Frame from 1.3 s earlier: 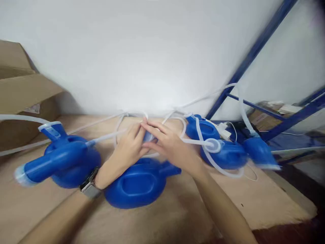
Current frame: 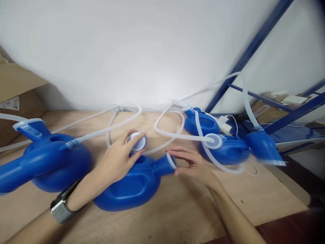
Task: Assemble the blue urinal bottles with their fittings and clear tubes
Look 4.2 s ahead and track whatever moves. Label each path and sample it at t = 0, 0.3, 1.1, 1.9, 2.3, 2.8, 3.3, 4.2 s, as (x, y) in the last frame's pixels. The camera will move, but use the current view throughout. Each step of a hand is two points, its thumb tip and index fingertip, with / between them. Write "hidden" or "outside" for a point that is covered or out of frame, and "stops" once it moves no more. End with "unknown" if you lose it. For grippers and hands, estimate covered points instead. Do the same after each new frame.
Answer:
blue urinal bottle with handle: (131, 183) (121, 181) (119, 175) (118, 175) (119, 174) (119, 172) (121, 171) (123, 170)
blue receiver cup with clear cap: (137, 141) (133, 139) (131, 136) (134, 137) stops
left hand: (140, 147)/(145, 134) (135, 142)/(140, 131) (134, 141)/(139, 129) (131, 138)/(134, 128) (132, 138)/(135, 129) stops
right hand: (172, 177)/(168, 151) (158, 166)/(152, 146) (149, 158)/(145, 145) (153, 157)/(141, 139) (155, 160)/(146, 141) (159, 159)/(147, 147) (159, 159)/(147, 146) (157, 160)/(147, 142)

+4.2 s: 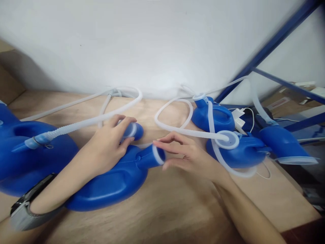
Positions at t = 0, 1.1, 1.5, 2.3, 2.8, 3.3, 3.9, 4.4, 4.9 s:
blue urinal bottle with handle: (114, 182) (109, 186) (111, 187) (109, 178) stops
blue receiver cup with clear cap: (134, 131) (133, 131) (134, 131) (122, 125) (116, 123) (117, 122) (119, 121) (127, 120) (128, 123)
clear corrugated tube with lid fitting: (187, 122) (187, 122) (187, 122) (187, 122) (187, 122) (115, 139) (173, 131) (167, 122) (161, 113)
left hand: (132, 135)/(136, 122) (130, 134)/(136, 122) (130, 134)/(136, 122) (124, 135)/(129, 123) (125, 137)/(123, 123) (124, 136)/(123, 123) (122, 132)/(126, 121) (125, 127)/(128, 111) (125, 125)/(129, 113)
right hand: (162, 166)/(150, 143) (131, 176)/(134, 124) (133, 150)/(141, 125) (124, 101)/(128, 95) unknown

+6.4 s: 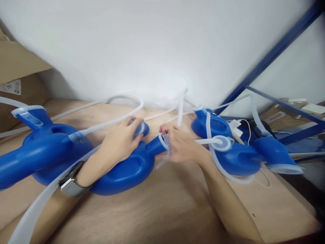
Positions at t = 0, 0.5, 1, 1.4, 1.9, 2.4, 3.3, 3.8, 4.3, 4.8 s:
blue urinal bottle with handle: (127, 171) (127, 171) (127, 171) (127, 171) (127, 171) (127, 171) (124, 164) stops
clear corrugated tube with lid fitting: (165, 113) (166, 107) (166, 106) (164, 107) (162, 107) (168, 107) (171, 109) (173, 110) (175, 112) (171, 114)
left hand: (140, 132)/(143, 120) (141, 132)/(144, 121) (140, 132)/(144, 119) (142, 133)/(147, 122) (142, 133)/(147, 123) (140, 130)/(143, 119) (136, 133)/(145, 125) stops
right hand: (156, 157)/(160, 137) (167, 155)/(161, 135) (162, 143)/(154, 126) (159, 136)/(154, 134) (157, 132)/(159, 141) (158, 137)/(148, 127) (161, 159)/(150, 136) (162, 157)/(150, 137) (160, 159)/(152, 135) (152, 152)/(153, 135)

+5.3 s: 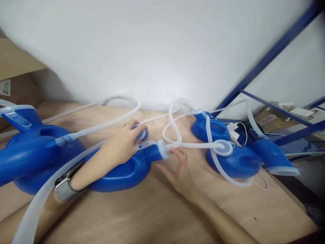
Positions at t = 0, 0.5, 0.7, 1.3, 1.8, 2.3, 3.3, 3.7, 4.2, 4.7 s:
right hand: (161, 164)/(170, 147) (145, 161)/(158, 137) (147, 156)/(158, 137) (149, 155)/(156, 139) (149, 153)/(153, 138) (150, 153)/(154, 133) (144, 142)/(144, 141) (144, 143)/(141, 144) (146, 145)/(142, 146) (135, 150)/(142, 148)

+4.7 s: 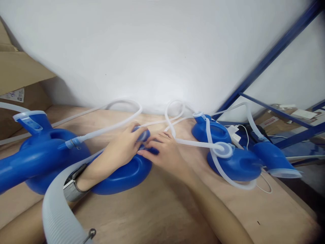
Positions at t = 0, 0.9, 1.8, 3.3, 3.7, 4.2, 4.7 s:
blue urinal bottle with handle: (125, 175) (126, 173) (126, 173) (121, 188) stops
blue receiver cup with clear cap: (143, 135) (142, 134) (142, 135) (147, 129) (151, 138) (141, 124) (148, 136)
clear corrugated tube with lid fitting: (167, 118) (168, 118) (168, 117) hidden (183, 76) (181, 81) (184, 81)
left hand: (141, 138)/(149, 132) (141, 138)/(149, 132) (141, 137)/(148, 130) (143, 139)/(151, 131) (135, 150)/(142, 127) (120, 132)/(119, 103) (137, 148)/(154, 134)
right hand: (138, 152)/(144, 150) (146, 152)/(144, 153) (145, 149)/(145, 151) unknown

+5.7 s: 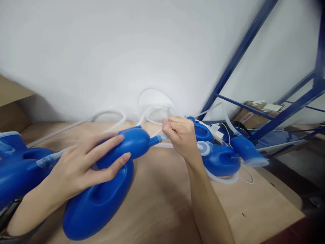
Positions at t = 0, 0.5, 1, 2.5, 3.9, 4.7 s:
blue receiver cup with clear cap: (124, 146) (122, 148) (124, 152) (128, 167) (121, 169) (120, 161)
clear corrugated tube with lid fitting: (152, 91) (151, 88) (147, 92) (147, 112) (143, 110) (141, 117)
left hand: (113, 158)/(124, 151) (111, 153)/(124, 147) (115, 159)/(127, 147) (130, 174)/(134, 154) (124, 182)/(123, 149) (101, 174)/(130, 180)
right hand: (163, 119)/(175, 136) (163, 116)/(161, 135) (164, 116)/(164, 114) (158, 136)/(139, 118) (161, 130)/(142, 118) (150, 142)/(130, 118)

